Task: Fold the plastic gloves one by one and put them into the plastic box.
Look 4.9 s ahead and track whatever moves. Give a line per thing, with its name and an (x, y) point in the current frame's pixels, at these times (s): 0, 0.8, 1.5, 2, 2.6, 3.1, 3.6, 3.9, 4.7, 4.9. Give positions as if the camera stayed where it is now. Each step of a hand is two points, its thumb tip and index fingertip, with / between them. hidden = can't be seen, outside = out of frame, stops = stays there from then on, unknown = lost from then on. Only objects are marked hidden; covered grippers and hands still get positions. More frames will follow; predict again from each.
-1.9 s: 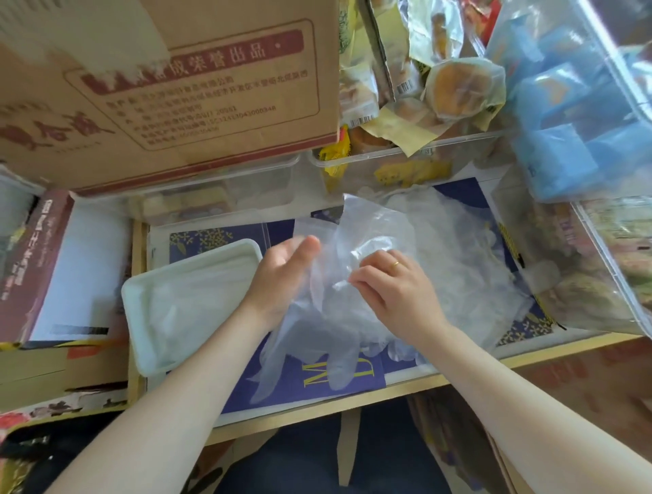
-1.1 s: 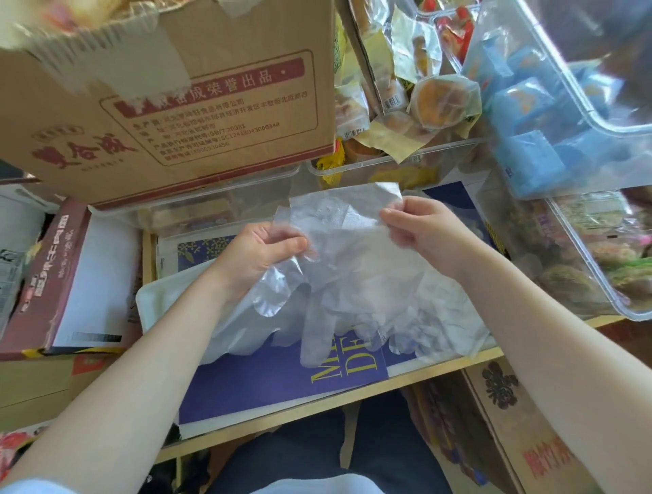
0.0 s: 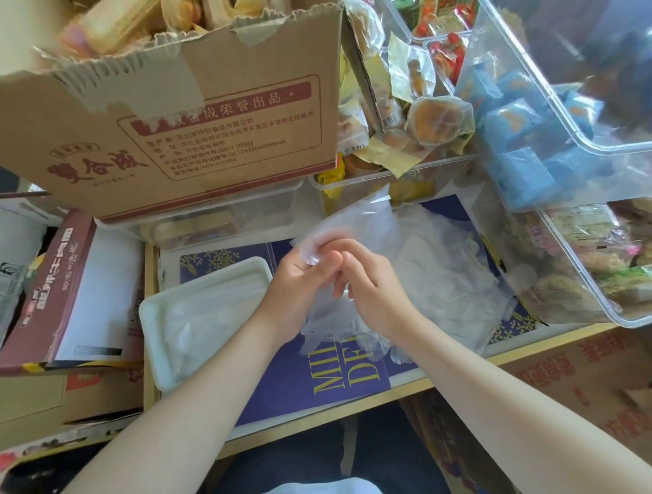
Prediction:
clear plastic gloves: (346, 260) (348, 261) (340, 284) (325, 292) (353, 298) (365, 325) (327, 316) (312, 321) (286, 259) (329, 254)
left hand: (346, 246)/(351, 238) (329, 234)/(338, 231) (296, 250)/(306, 256) (283, 248)/(292, 253) (335, 244)/(345, 253) (342, 251)/(351, 258) (331, 263)/(336, 278) (313, 269)/(321, 285) (247, 219)/(253, 219) (301, 235)/(312, 237)
right hand: (340, 252)/(320, 260) (372, 262)/(371, 249) (377, 272)/(379, 275) (418, 286)/(429, 269) (404, 245)/(404, 246) (417, 265)/(399, 259) (367, 238)/(369, 206) (352, 242)/(352, 246) (393, 210)/(398, 224) (330, 237)/(345, 250)

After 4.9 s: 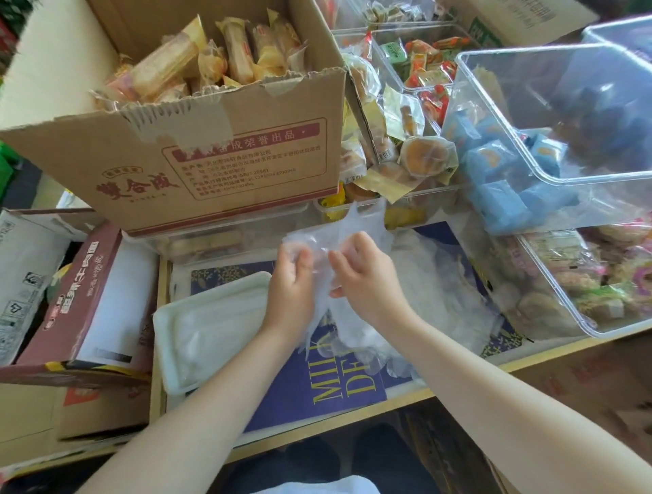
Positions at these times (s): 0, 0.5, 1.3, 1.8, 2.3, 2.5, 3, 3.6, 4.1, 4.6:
clear plastic gloves: (331, 265) (344, 270) (347, 263) (361, 264) (352, 260) (351, 265) (341, 272) (307, 255) (350, 278) (332, 258)
left hand: (307, 248)/(317, 250) (343, 269)/(344, 256) (325, 268)/(325, 263) (308, 278)/(313, 274) (309, 232)/(294, 208) (318, 247)/(324, 240) (300, 245)/(312, 240) (284, 230)/(303, 234) (352, 278)/(345, 260) (292, 238)/(309, 233)
right hand: (332, 250)/(346, 261) (335, 249)/(309, 254) (377, 219)/(369, 225) (389, 207)/(378, 206) (374, 214)/(366, 214) (369, 216)/(367, 218) (380, 220)/(379, 232) (415, 223)/(400, 252) (345, 284)/(322, 281) (376, 236)/(385, 216)

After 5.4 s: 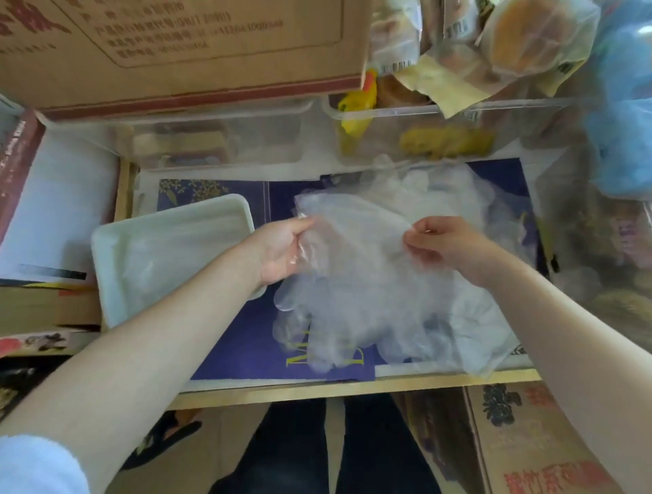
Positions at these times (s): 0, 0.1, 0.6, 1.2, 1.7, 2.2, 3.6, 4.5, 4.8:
clear plastic gloves: (351, 275) (346, 269) (354, 247) (355, 226) (344, 245) (339, 263) (337, 255) (340, 241) (363, 252)
left hand: (313, 223)/(327, 228) (312, 216)/(325, 218) (303, 198)/(318, 193) (299, 182)/(310, 185) (315, 200)/(339, 201) (341, 203)/(349, 195) (300, 172)/(307, 198) (291, 163)/(326, 184) (340, 216)/(350, 221)
right hand: (402, 236)/(406, 243) (404, 231)/(401, 240) (432, 212)/(429, 225) (416, 215)/(431, 189) (342, 216)/(348, 221) (327, 217)/(345, 201) (375, 205)/(379, 209) (375, 191)/(371, 209) (396, 188)/(400, 217)

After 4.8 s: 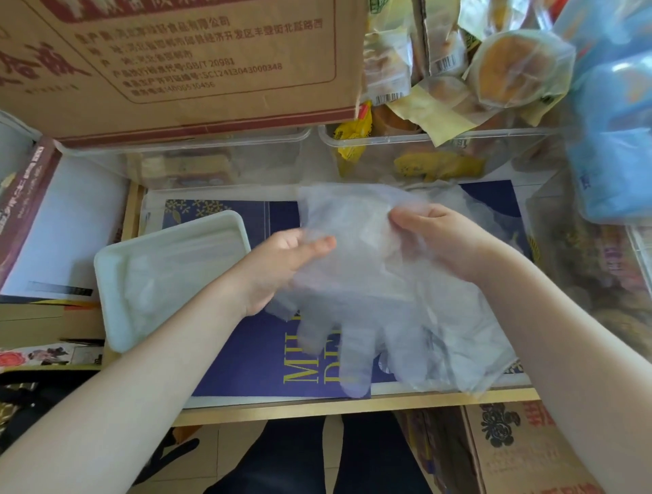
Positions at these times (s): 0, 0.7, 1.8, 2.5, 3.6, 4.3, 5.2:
clear plastic gloves: (357, 273) (384, 277) (400, 260) (383, 295) (360, 290) (320, 287) (154, 262)
left hand: (335, 239)/(344, 244) (332, 305)/(333, 305) (337, 261)/(345, 251) (348, 265)/(329, 271) (346, 256)/(346, 264) (314, 253)/(321, 252) (146, 251)/(133, 258)
right hand: (389, 212)/(392, 239) (407, 232)/(415, 238) (425, 257)/(414, 247) (433, 243)/(432, 259) (366, 259)/(370, 266) (335, 235)/(323, 209) (196, 252)/(186, 230)

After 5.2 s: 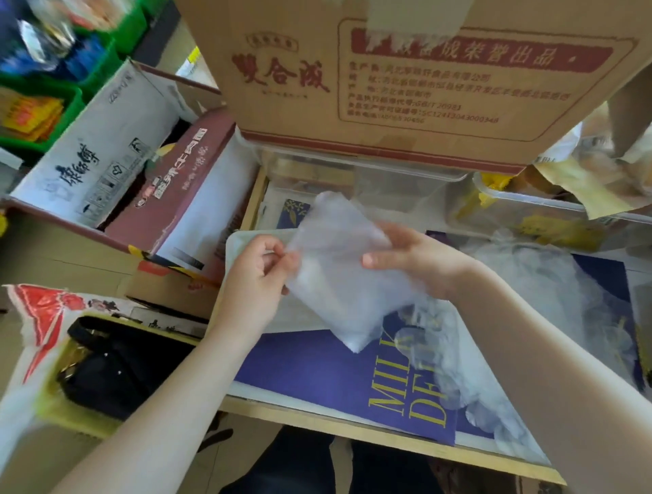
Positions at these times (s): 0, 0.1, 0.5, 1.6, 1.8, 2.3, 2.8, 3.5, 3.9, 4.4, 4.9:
clear plastic gloves: (344, 270) (314, 273) (291, 269) (309, 282) (312, 281) (313, 281) (307, 281) (321, 287) (307, 286) stops
clear plastic gloves: hidden hidden hidden hidden hidden hidden hidden hidden hidden (538, 359) (615, 368)
left hand: (295, 249)/(289, 254) (260, 256)/(255, 263) (251, 277)/(261, 254) (256, 301)/(270, 268) (255, 313)/(284, 272) (265, 324)/(284, 276) (295, 314)/(295, 261) (286, 315)/(285, 282) (411, 318)/(407, 314) (534, 387)/(540, 310) (580, 302)/(577, 308)
right hand: (359, 265)/(342, 241) (339, 281)/(326, 249) (332, 258)/(330, 216) (366, 294)/(360, 271) (356, 275)/(377, 250) (374, 307)/(361, 297) (340, 302)/(339, 276) (365, 307)/(364, 291) (477, 360)/(513, 317) (542, 342)/(542, 361) outside/(639, 345)

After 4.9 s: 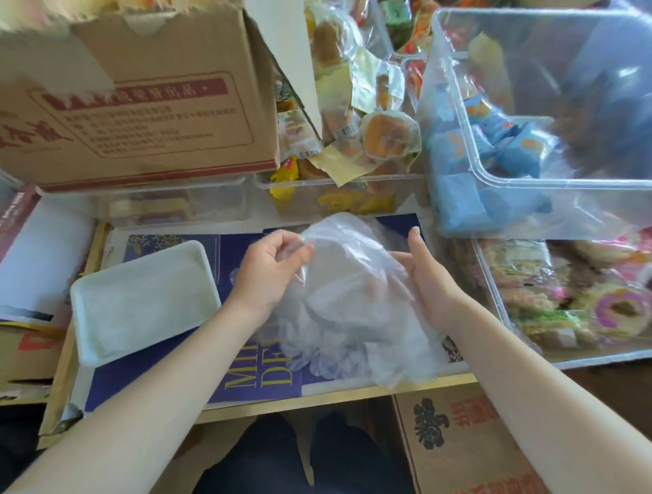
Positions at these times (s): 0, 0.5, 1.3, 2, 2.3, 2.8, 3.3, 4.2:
clear plastic gloves: (351, 285) (346, 275) (360, 288) (373, 310) (369, 318) (348, 290) (286, 281) (289, 342)
left hand: (312, 245)/(309, 250) (293, 238)/(290, 252) (348, 250)/(350, 249) (338, 274)/(344, 263) (331, 255)/(334, 259) (320, 271)/(340, 249) (239, 249)/(251, 258) (299, 311)/(297, 317)
right hand: (400, 231)/(367, 264) (393, 238)/(373, 231) (396, 304)/(393, 258) (417, 256)/(433, 256) (397, 248)/(394, 250) (370, 261)/(385, 271) (331, 296)/(329, 288) (389, 292)/(390, 302)

